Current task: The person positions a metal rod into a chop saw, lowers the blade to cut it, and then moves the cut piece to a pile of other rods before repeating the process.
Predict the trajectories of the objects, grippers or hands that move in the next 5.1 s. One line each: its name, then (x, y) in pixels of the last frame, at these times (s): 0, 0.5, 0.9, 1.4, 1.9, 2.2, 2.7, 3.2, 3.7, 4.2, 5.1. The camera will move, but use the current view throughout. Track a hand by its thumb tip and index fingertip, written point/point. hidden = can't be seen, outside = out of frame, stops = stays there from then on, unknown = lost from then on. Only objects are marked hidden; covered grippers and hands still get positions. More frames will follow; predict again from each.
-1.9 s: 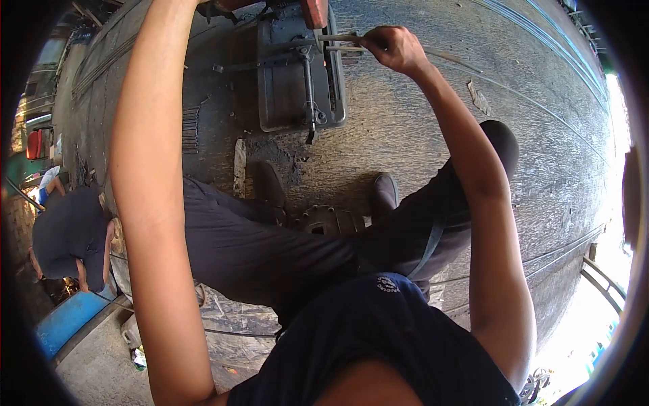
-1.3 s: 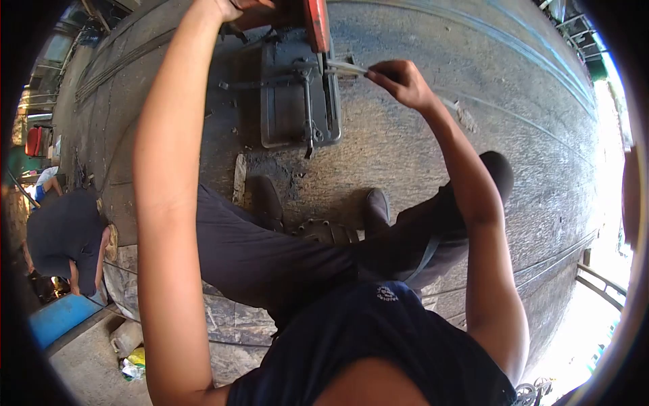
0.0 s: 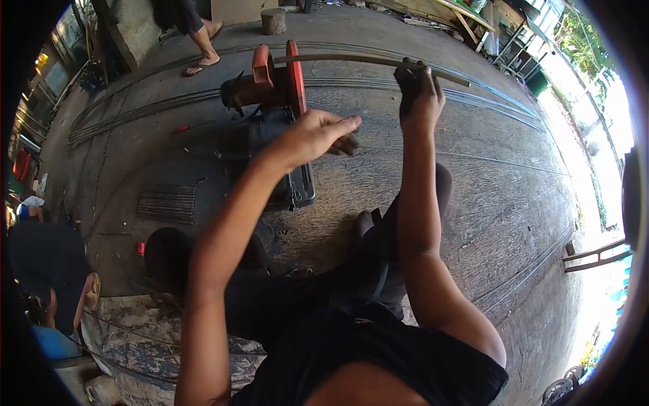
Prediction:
short cut metal rod: (380, 62) (325, 85) (323, 86) (323, 91) (321, 94) (318, 89) (322, 95) (312, 100) (293, 103) (245, 106) (167, 160)
left hand: (359, 122)/(358, 139) (301, 88)/(310, 84) (294, 87)/(301, 85) (297, 90)/(302, 85) (299, 91)/(303, 90) (265, 91)/(274, 88) (245, 102)/(256, 96) (248, 109)/(260, 104) (225, 111)/(236, 102) (191, 104)/(204, 91) (149, 139)/(148, 142)
right hand: (428, 68)/(417, 62) (383, 88)/(371, 84) (381, 92)/(371, 90) (377, 96)/(371, 96) (374, 96)/(369, 99) (371, 89)/(362, 88) (340, 95)/(338, 79) (323, 105)/(332, 80) (323, 98)/(317, 84) (317, 100)/(296, 90) (181, 170)/(180, 161)

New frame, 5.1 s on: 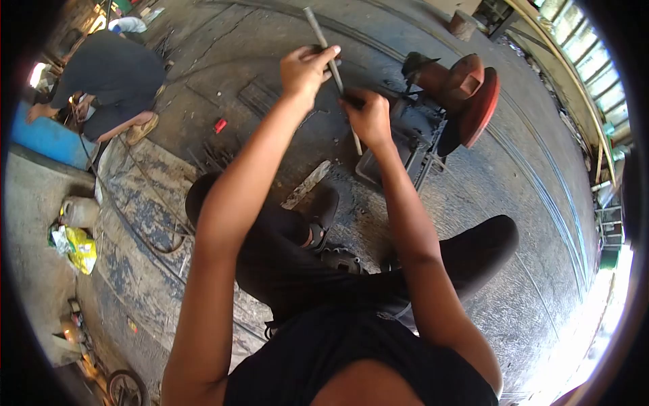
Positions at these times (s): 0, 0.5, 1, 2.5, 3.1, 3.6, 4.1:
short cut metal rod: (338, 81) (319, 96) (300, 98) (290, 94) stops
left hand: (338, 48)/(331, 50) (263, 75)/(246, 66) (227, 98)/(219, 93) (244, 98)/(235, 92) (245, 99)/(235, 95) (245, 99)/(236, 94) (250, 96)/(241, 89)
right hand: (343, 101)/(347, 91) (319, 101)/(324, 98) (300, 99)/(304, 97) (289, 94)/(294, 88) (290, 95)/(296, 89) (288, 95)/(296, 90) (295, 78)/(299, 79)

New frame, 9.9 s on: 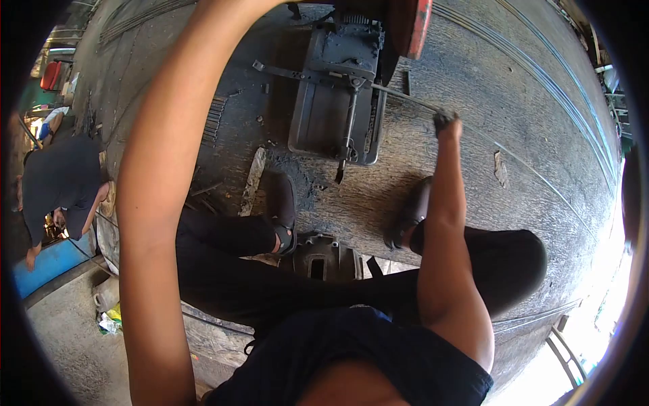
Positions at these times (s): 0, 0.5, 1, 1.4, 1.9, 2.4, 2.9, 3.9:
long metal rod: (497, 144) (493, 134) (478, 125) (462, 115) (477, 127) (472, 124) (474, 124) (508, 222)
red chop saw: (353, 56) (354, 52) (353, 50) (352, 48) (352, 48) (352, 48) (352, 48) (346, 68)
right hand: (455, 112)/(448, 110) (480, 125)/(476, 123) unknown

